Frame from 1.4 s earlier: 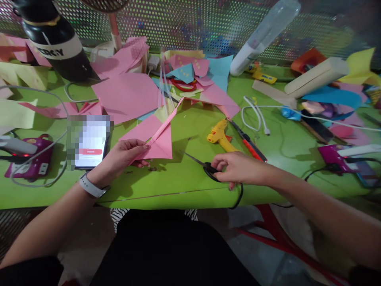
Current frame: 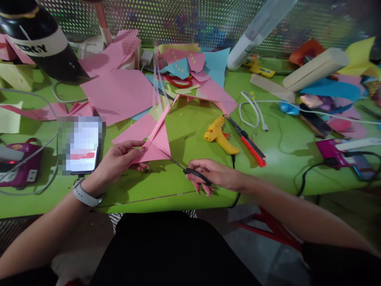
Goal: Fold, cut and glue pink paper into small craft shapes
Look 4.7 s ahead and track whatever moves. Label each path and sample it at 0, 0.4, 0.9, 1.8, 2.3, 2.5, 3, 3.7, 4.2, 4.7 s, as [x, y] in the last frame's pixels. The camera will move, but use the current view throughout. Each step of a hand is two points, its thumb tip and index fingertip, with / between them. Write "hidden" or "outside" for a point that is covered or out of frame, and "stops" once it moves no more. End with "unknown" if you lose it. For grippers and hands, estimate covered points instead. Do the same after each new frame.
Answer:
folded pink paper: [156, 141] [157, 141] [158, 141] [157, 143] [158, 144] [158, 144] [158, 144] [161, 148] stops
left hand: [148, 150]/[150, 145] [149, 151]/[151, 146] [150, 151]/[152, 146] [150, 151]/[151, 147] [149, 151]/[150, 149] [149, 152]/[150, 149] [149, 153]/[151, 151] [151, 156]/[152, 152] stops

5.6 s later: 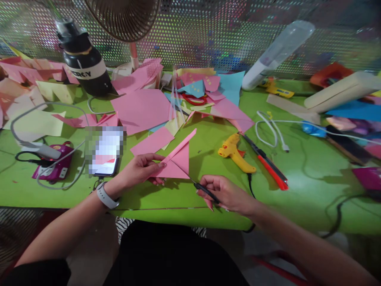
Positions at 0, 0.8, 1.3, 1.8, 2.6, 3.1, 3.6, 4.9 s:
folded pink paper: [176, 160] [166, 149] [169, 154] [179, 174] [176, 173] [176, 172] [173, 171] [172, 175]
black-handled scissors: [198, 185] [204, 175] [196, 142] stops
left hand: [168, 166]/[168, 163] [159, 155]/[160, 152] [156, 159]/[159, 155] [169, 172]/[171, 165] [167, 170]/[167, 170] [169, 171]/[170, 167] [169, 164]/[170, 164] [167, 167]/[171, 167]
right hand: [193, 195]/[203, 193] [200, 183]/[207, 184] [201, 144]/[204, 140] [193, 178]/[184, 177] [184, 176]/[179, 175] [185, 177]/[180, 174] [179, 171]/[180, 170] [179, 167]/[175, 154]

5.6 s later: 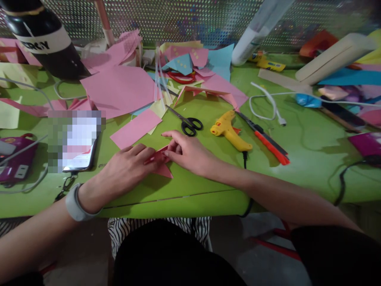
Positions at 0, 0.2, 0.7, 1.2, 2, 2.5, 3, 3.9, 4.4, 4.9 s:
left hand: [151, 164]/[163, 158] [153, 165]/[162, 157] [144, 168]/[159, 156] [145, 170]/[159, 156] [145, 170]/[158, 158] [145, 169]/[156, 162] [147, 169]/[157, 160] [150, 171]/[162, 161] [151, 171]/[164, 163] [152, 172]/[167, 161]
right hand: [167, 152]/[160, 138] [174, 153]/[167, 148] [177, 185]/[169, 164] [177, 182]/[167, 166] [177, 183]/[166, 164] [175, 184]/[165, 164] [175, 183]/[166, 163] [176, 181]/[168, 159] stops

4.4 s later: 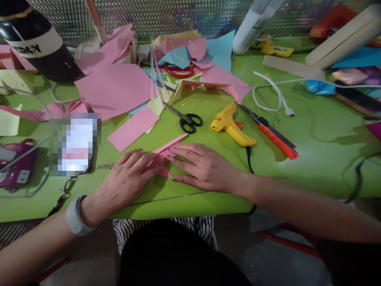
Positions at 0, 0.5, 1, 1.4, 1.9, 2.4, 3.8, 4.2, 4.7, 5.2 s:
folded pink paper: [162, 157] [164, 155] [166, 154] [165, 155] [166, 154] [162, 159] [161, 162] [158, 163] [156, 164] [155, 166]
left hand: [149, 172]/[162, 163] [150, 172]/[165, 160] [152, 172]/[165, 161] [151, 173]/[163, 163] [150, 171]/[163, 164] [153, 164]/[153, 159] [143, 179]/[153, 167] [143, 179]/[152, 167] [146, 176]/[153, 167] [146, 177]/[153, 166]
right hand: [175, 181]/[168, 160] [175, 180]/[169, 160] [178, 174]/[176, 159] [167, 160]/[183, 167] [174, 159]/[189, 161] [172, 160]/[184, 161] [173, 170]/[173, 171] [168, 174]/[170, 171] [163, 172]/[153, 170] [158, 169]/[154, 165]

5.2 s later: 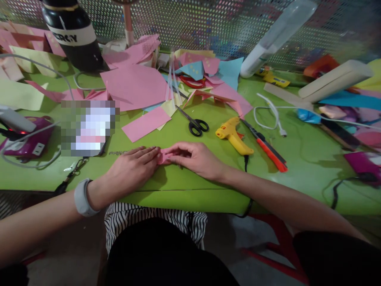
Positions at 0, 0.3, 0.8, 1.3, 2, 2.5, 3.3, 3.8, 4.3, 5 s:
folded pink paper: [164, 157] [162, 156] [165, 154] [169, 154] [170, 153] [171, 153] [170, 154] [166, 155] stops
left hand: [154, 166]/[161, 158] [159, 172]/[164, 165] [165, 182]/[163, 167] [167, 183]/[168, 161] [166, 183]/[166, 161] [167, 184]/[166, 161] [157, 185]/[161, 163] [155, 186]/[160, 164] [154, 185]/[162, 163] [154, 185]/[164, 164]
right hand: [167, 160]/[163, 156] [165, 159]/[164, 150] [176, 156]/[171, 156] [181, 157]/[169, 155] [183, 158]/[169, 155] [178, 171]/[171, 163] [177, 175]/[171, 164] [173, 165]/[171, 146] [169, 172]/[169, 156] [170, 185]/[160, 155]

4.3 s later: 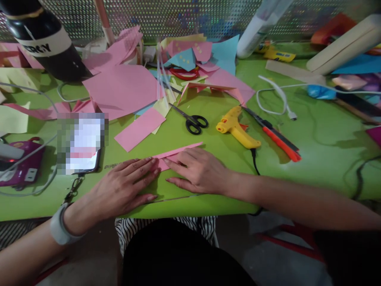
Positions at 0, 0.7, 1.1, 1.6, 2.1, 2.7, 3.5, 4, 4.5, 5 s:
folded pink paper: [165, 160] [165, 161] [164, 162] [168, 159] [170, 157] [182, 154] [185, 152] [183, 151] [184, 150] [187, 150]
left hand: [155, 198]/[161, 172] [155, 198]/[163, 173] [154, 197]/[161, 172] [164, 192]/[166, 169] [159, 169]/[165, 159] [178, 172]/[171, 172] [177, 171]/[177, 169] [176, 174]/[184, 168] [178, 182]/[187, 167] [177, 181]/[187, 167]
right hand: [169, 181]/[167, 162] [173, 194]/[158, 163] [181, 192]/[168, 167] [181, 164]/[179, 164] [185, 162]/[184, 160] [192, 159]/[186, 158] [191, 159]/[189, 160] [187, 155]/[185, 155] [188, 154]/[187, 153] [198, 148]/[191, 148]

